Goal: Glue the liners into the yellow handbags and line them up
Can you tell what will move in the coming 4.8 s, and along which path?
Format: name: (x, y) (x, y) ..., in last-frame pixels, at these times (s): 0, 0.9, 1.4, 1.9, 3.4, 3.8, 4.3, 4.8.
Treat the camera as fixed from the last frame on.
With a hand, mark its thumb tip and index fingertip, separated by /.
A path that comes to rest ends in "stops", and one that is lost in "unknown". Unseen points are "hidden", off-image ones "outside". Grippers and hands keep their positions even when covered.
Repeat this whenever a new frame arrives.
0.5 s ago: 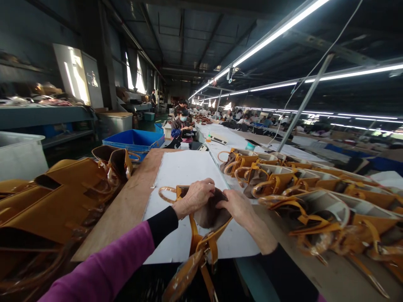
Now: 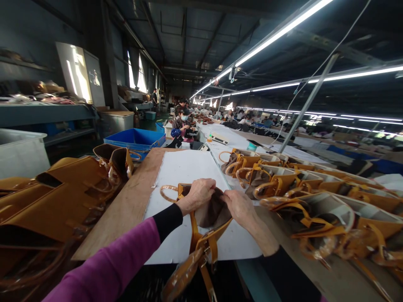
left hand: (211, 190)/(213, 192) (217, 190)/(217, 193) (200, 192)/(203, 184) (210, 190)/(212, 194) (209, 190)/(214, 186) (201, 194)/(205, 185) (191, 191)/(193, 191) (196, 188)/(197, 191)
right hand: (223, 196)/(225, 203) (220, 196)/(221, 192) (219, 192)/(221, 198) (218, 193)/(220, 198) (216, 192)/(217, 196) (215, 192)/(215, 196) (215, 191)/(222, 197) (210, 189)/(214, 195)

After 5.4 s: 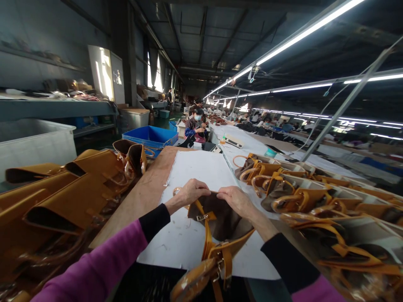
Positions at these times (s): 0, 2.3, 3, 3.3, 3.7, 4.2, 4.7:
yellow handbag with brown liner: (222, 226) (208, 236) (210, 239) (211, 236) stops
left hand: (208, 193)/(208, 197) (199, 195)/(202, 197) (204, 198)/(204, 200) (206, 199)/(206, 200) stops

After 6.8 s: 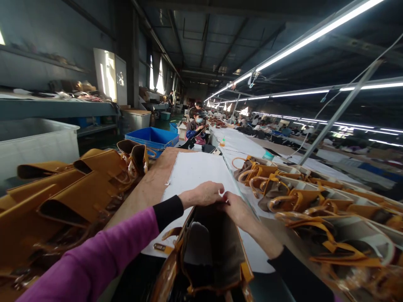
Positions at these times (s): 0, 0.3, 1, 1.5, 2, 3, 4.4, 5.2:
yellow handbag with brown liner: (211, 247) (208, 244) (199, 235) (197, 235) (196, 235) (192, 234) stops
left hand: (219, 199)/(222, 197) (204, 229)/(203, 197) (198, 197)/(205, 195) (204, 193)/(205, 196) (205, 194)/(210, 189) (185, 201)/(189, 190) (180, 201)/(183, 203) (183, 204)/(187, 206)
right hand: (221, 206)/(223, 202) (217, 205)/(215, 204) (216, 200)/(217, 207) (213, 201)/(216, 207) (211, 198)/(210, 201) (208, 194)/(207, 200) stops

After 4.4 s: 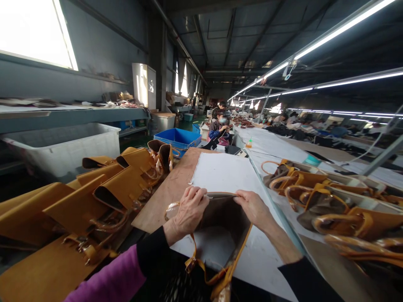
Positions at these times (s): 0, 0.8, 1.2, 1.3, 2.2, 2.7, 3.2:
left hand: (204, 202)/(208, 204) (208, 206)/(213, 208) (204, 192)/(209, 185) (204, 191)/(210, 186) (218, 196)/(218, 199) (217, 197)/(216, 201) (201, 196)/(202, 198)
right hand: (236, 199)/(238, 206) (236, 198)/(238, 205) (235, 199)/(235, 206) (234, 199)/(236, 205) (229, 196)/(227, 202) (221, 196)/(219, 202) (226, 197)/(228, 207)

